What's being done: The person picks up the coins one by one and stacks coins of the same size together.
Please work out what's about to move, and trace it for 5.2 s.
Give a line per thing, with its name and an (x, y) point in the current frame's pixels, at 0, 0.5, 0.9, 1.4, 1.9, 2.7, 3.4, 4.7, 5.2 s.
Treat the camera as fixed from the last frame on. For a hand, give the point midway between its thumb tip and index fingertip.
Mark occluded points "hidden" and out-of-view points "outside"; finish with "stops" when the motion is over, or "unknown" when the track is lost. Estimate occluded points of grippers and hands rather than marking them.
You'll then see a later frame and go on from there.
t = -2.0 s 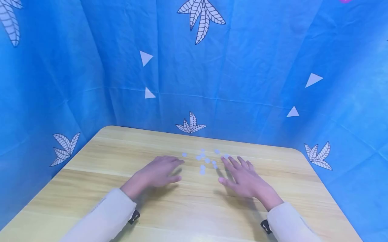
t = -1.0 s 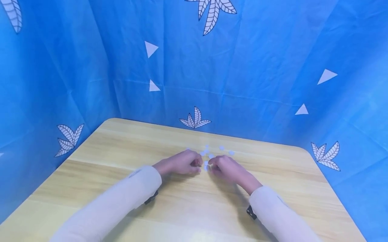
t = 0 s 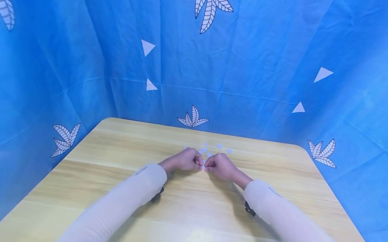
small silver coin: (203, 168) (202, 171) (200, 175) (198, 181) (195, 189) (191, 195) (187, 196) stops
left hand: (199, 169) (197, 171) (195, 175) (193, 180) (189, 189) (185, 196) (181, 196) stops
right hand: (203, 170) (201, 172) (199, 177) (196, 183) (193, 191) (190, 198) (189, 194) (202, 164) (202, 164)

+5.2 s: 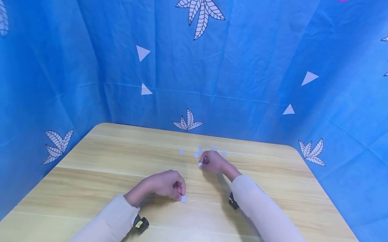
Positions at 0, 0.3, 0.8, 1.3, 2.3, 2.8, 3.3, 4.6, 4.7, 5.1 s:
small silver coin: (200, 165) (200, 165) (202, 168) (203, 170) (199, 192) (187, 200) (185, 199) stops
right hand: (199, 166) (199, 166) (199, 168) (202, 170) (196, 193) (187, 200) (185, 199) (183, 199) (184, 198) (186, 196)

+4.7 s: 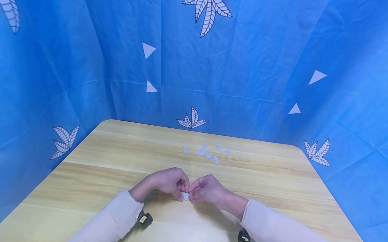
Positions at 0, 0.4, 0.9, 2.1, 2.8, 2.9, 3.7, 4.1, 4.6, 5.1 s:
right hand: (188, 196) (190, 194) (196, 186) (188, 158) (184, 149) stops

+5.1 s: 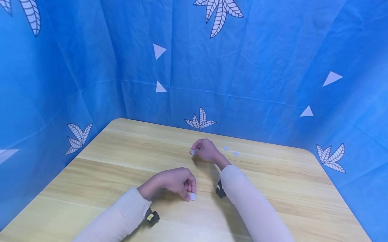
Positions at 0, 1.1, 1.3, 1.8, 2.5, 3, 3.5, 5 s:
small silver coin: (193, 153) (208, 170) (210, 175) (210, 185) (205, 194) (199, 196) (194, 196) (193, 196)
right hand: (191, 152) (206, 170) (208, 175) (208, 186) (204, 195) (199, 196) (196, 197) (195, 195)

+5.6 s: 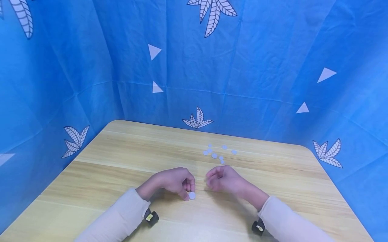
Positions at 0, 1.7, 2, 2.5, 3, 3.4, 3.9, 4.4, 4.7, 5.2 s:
larger silver coin: (215, 156) (214, 156) (214, 156) (213, 158) (211, 163) (211, 169) (212, 175) (214, 182) (215, 186) (214, 194)
right hand: (206, 182) (212, 155) (212, 156) (212, 158) (209, 163) (209, 171) (211, 176) (213, 183) (214, 188) (212, 196)

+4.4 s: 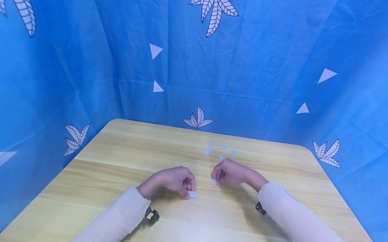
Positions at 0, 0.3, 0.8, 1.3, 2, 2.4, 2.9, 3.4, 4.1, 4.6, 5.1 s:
larger silver coin: (214, 182) (216, 185) (215, 193) (210, 196) stops
left hand: (188, 196) (188, 196) (188, 196) (188, 196) (198, 198) (203, 198) stops
right hand: (213, 182) (215, 187) (213, 195) (209, 198) (209, 198) (210, 198) (210, 198) (216, 193) (225, 171) (230, 155) (233, 151)

